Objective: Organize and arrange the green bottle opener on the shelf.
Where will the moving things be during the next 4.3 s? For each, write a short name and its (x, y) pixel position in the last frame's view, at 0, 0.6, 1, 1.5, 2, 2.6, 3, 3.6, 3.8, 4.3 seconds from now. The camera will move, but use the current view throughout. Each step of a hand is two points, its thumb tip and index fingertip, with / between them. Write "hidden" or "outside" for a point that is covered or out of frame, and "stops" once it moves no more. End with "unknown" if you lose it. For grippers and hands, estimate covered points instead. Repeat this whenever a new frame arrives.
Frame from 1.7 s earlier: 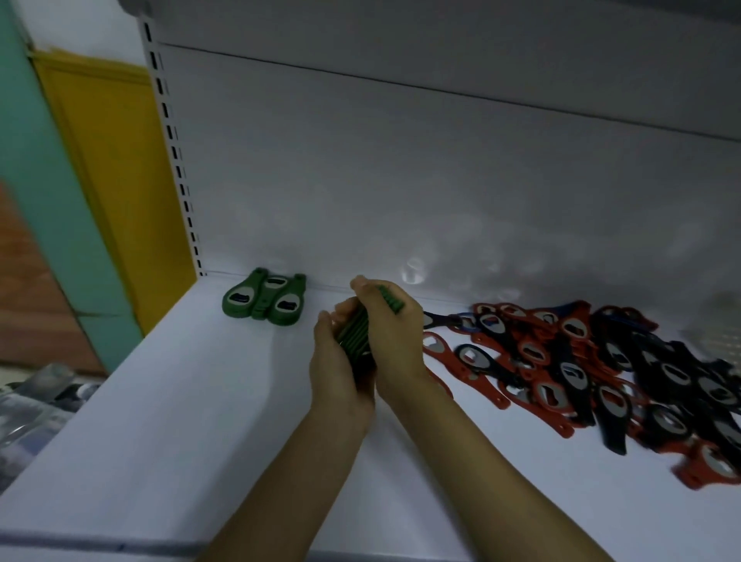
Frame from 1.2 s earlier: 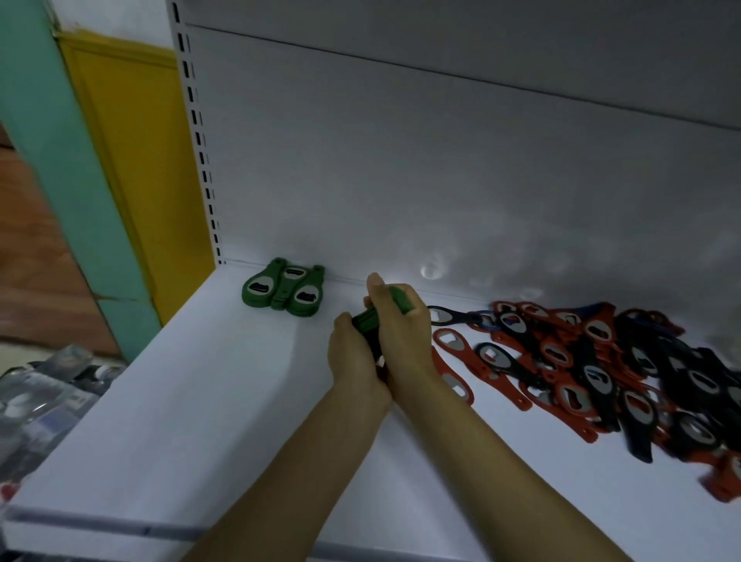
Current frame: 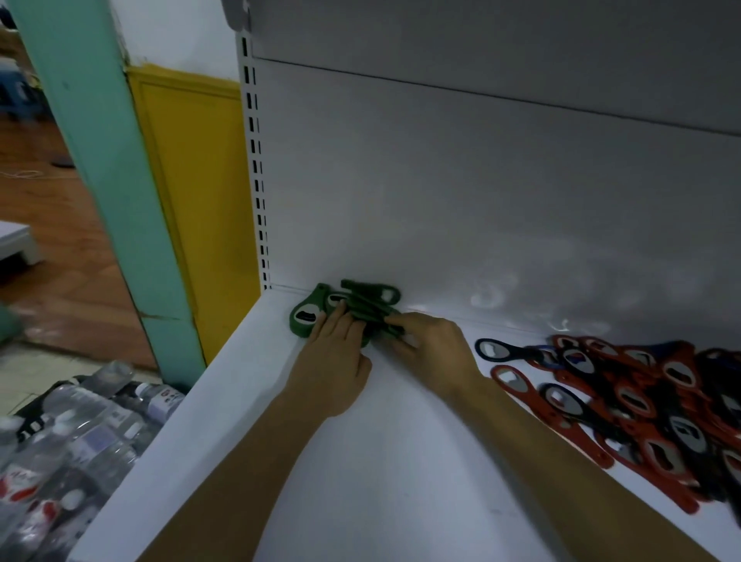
stack of green bottle openers: (373, 306) (363, 299) (388, 296) (455, 336) (450, 347) (426, 341) (429, 348) (432, 361) (422, 353) (442, 372)
left hand: (361, 345)/(365, 309) (364, 345)/(371, 311) (365, 344)/(370, 309) (467, 388)/(427, 308) (451, 389)/(422, 319) (427, 361)/(429, 353) (445, 376)/(432, 349) (447, 366)/(438, 360) (449, 363)/(443, 345) (455, 392)/(457, 380)
right hand: (381, 338)/(383, 326) (377, 304)/(374, 284) (384, 308)/(394, 305) (429, 328)/(439, 327) (419, 341)/(437, 326) (380, 344)/(417, 341) (407, 348)/(412, 311) (427, 351)/(425, 314) (461, 321)/(420, 317) (401, 392)/(392, 339)

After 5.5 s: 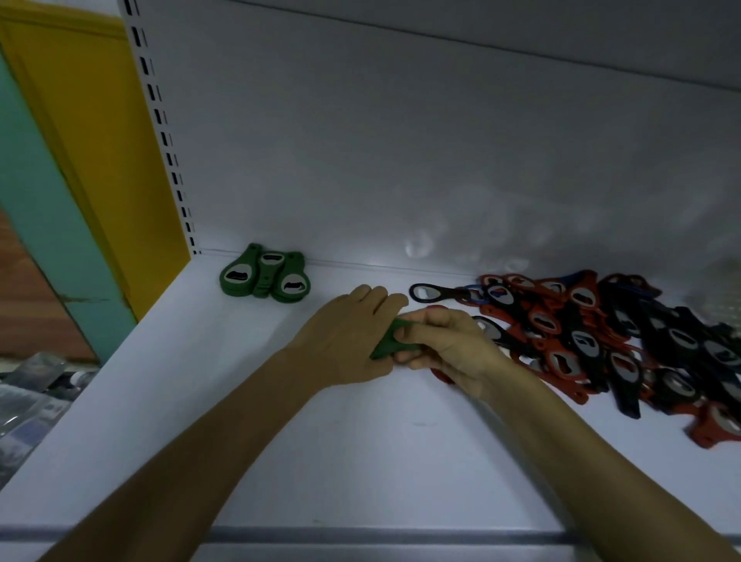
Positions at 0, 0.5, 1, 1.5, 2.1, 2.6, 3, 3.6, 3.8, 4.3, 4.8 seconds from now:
stack of green bottle openers: (394, 340) (407, 316) (397, 312) (387, 308) (374, 284) (318, 267) (317, 281) stops
left hand: (390, 351)/(397, 304) (421, 344)/(416, 314) (433, 326)/(431, 307) (374, 299)/(381, 283) (362, 281)/(357, 255) (300, 314)/(291, 292) (309, 305)/(293, 292) (322, 317)/(309, 292) (318, 313)/(310, 293) (319, 317)/(312, 279) (317, 319)/(311, 294)
right hand: (394, 335)/(388, 327) (375, 327)/(375, 272) (383, 272)/(374, 281) (400, 268)/(385, 281) (366, 288)/(372, 278) (319, 273)/(319, 254) (320, 292)/(307, 254) (321, 313)/(308, 256) (323, 312)/(320, 269) (352, 299)/(341, 292) (359, 266)/(352, 250)

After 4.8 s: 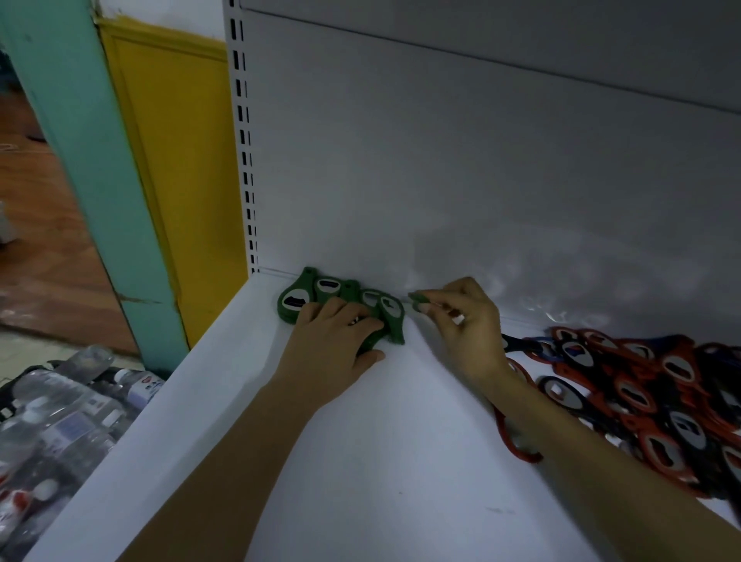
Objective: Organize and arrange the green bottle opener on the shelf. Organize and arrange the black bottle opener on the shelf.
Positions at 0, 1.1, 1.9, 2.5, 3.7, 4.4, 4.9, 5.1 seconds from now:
stack of green bottle openers: (381, 315) (373, 315) (371, 308) (369, 305) hidden (372, 310) stops
stack of black bottle openers: (579, 406) (579, 406) (579, 406) (579, 406) (579, 406) (601, 424) (601, 422) (568, 418)
left hand: (374, 358)/(370, 330) (384, 354)/(367, 294) (366, 333)/(350, 300) (362, 334)/(363, 302) (395, 345)/(399, 299) (570, 424)/(554, 383) (542, 422)/(535, 355) (537, 424)/(539, 377)
right hand: (425, 306)/(420, 289) (385, 299)/(386, 320) (396, 320)/(388, 304) (369, 330)/(385, 302) (408, 356)/(422, 313) (642, 470)/(636, 453) (614, 448)/(609, 436) (575, 420)/(568, 412)

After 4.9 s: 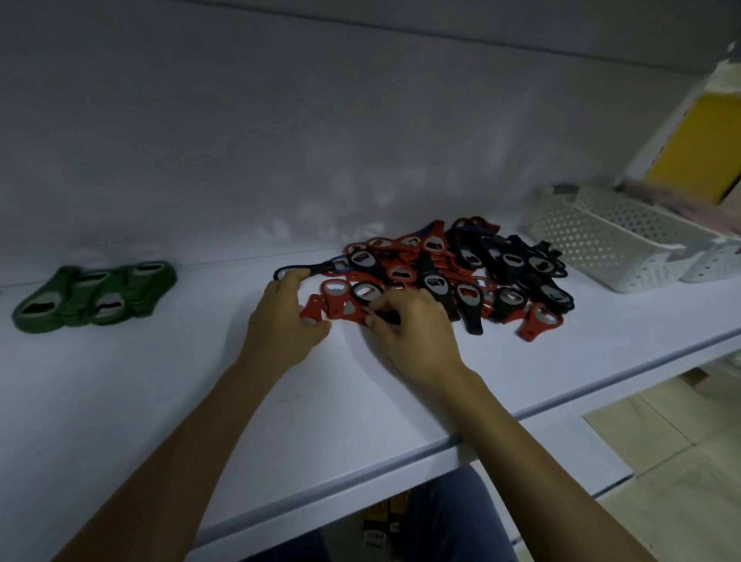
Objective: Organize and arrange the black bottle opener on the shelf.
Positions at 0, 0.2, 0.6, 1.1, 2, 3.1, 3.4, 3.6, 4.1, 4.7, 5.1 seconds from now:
stack of black bottle openers: (380, 304) (360, 312) (370, 308) (371, 310) (381, 253) (379, 268) (379, 250) (365, 262) (326, 270) (348, 306) (354, 305)
black bottle opener: (437, 286) (437, 286) (437, 286) (437, 286) (437, 286) (437, 286) (437, 286) (432, 278) (422, 259) (427, 261) (354, 306)
left hand: (328, 321)/(310, 270) (325, 324)/(320, 287) (314, 291)/(321, 275) (312, 277)/(312, 259) (372, 235)/(368, 219) (377, 262)/(390, 252) (377, 250)/(390, 236) (335, 226)/(364, 239) (330, 248)/(353, 261) (349, 277)/(383, 294) (367, 276)/(384, 287)
right hand: (373, 315)/(372, 309) (346, 308)/(345, 305) (363, 309)/(354, 306) (363, 307)/(359, 309) (381, 235)/(370, 244) (369, 307)/(379, 269) (384, 276)/(387, 261) (385, 278)/(377, 267) (366, 288)/(387, 292) (445, 264)/(431, 273) (384, 263)/(375, 269)

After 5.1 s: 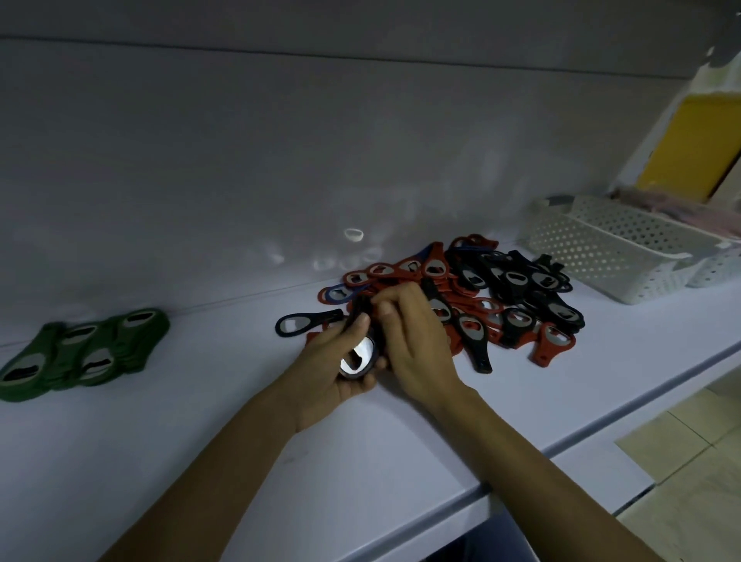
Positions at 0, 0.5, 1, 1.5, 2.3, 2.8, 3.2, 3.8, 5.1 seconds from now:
stack of black bottle openers: (358, 342) (258, 308) (345, 340) (349, 338) (356, 333) (367, 337) (269, 371) (202, 408) (67, 442)
black bottle opener: (308, 321) (305, 316) (346, 342) hidden hidden hidden hidden hidden hidden
black bottle opener: (474, 341) (474, 341) (474, 341) (460, 334) (435, 322) (384, 342) hidden hidden hidden
left hand: (370, 315)/(389, 325) (259, 284)/(280, 279) (369, 321)/(377, 320) (352, 314)/(372, 308) (373, 336)/(378, 312) (384, 346)/(388, 316) (294, 398)/(302, 361) (208, 430)/(206, 392) (64, 451)/(48, 423)
right hand: (387, 299)/(377, 305) (305, 307)/(315, 306) (394, 325)/(359, 315) (416, 298)/(408, 304) (455, 321)/(448, 306) (387, 325)/(400, 283) (226, 365)/(221, 357) (122, 413)/(134, 393) (59, 423)/(74, 429)

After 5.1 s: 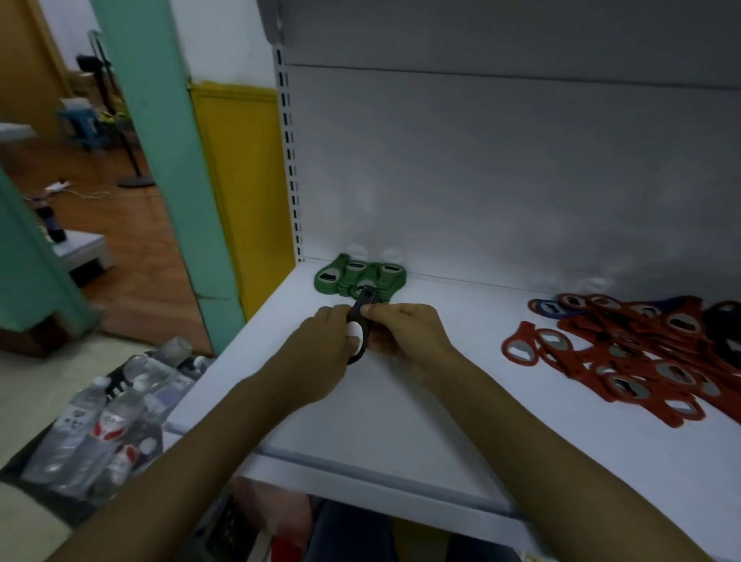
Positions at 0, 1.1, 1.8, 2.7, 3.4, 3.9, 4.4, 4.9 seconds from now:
stack of black bottle openers: (360, 324) (303, 317) (301, 311) hidden hidden hidden hidden hidden
second stack of black bottle openers: hidden hidden hidden outside (727, 385) (700, 370) (727, 374) (723, 373)
left hand: (361, 328)/(354, 308) (313, 320)/(297, 285) (320, 326)/(291, 276) outside outside (724, 370)/outside outside outside
right hand: (362, 310)/(363, 319) (326, 315)/(320, 305) (346, 304)/(339, 295) outside outside outside outside outside

